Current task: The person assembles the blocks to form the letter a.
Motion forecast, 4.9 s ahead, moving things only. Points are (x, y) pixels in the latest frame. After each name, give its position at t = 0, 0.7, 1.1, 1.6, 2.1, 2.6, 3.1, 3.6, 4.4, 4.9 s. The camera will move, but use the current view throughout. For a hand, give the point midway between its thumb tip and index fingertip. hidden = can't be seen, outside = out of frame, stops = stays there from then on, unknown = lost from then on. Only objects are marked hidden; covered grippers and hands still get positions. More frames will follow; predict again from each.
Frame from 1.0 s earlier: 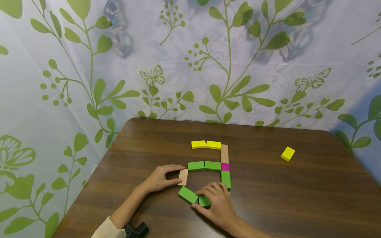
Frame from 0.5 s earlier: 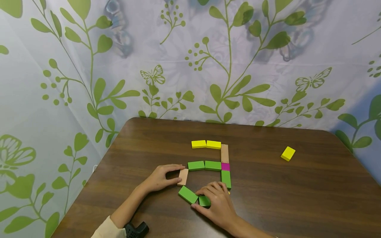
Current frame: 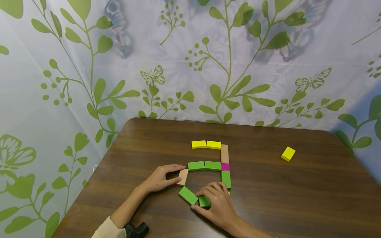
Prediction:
yellow rectangular block: (288, 154) (288, 154) (288, 154) (288, 154) (288, 154) (288, 154) (288, 154) (289, 154) (286, 153) (257, 166)
right hand: (196, 203) (197, 203) (196, 203) (196, 202) (196, 201) (197, 199) (235, 167) (285, 149) (290, 153) (263, 167)

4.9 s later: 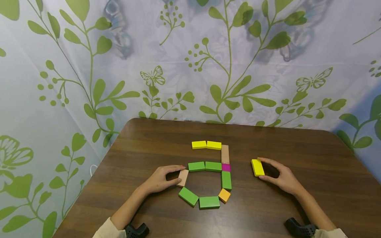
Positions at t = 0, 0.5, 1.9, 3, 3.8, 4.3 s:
yellow rectangular block: (258, 167) (257, 170) (244, 196) (241, 196) stops
right hand: (263, 168) (259, 171) (246, 197) (246, 199) (246, 199) (252, 187)

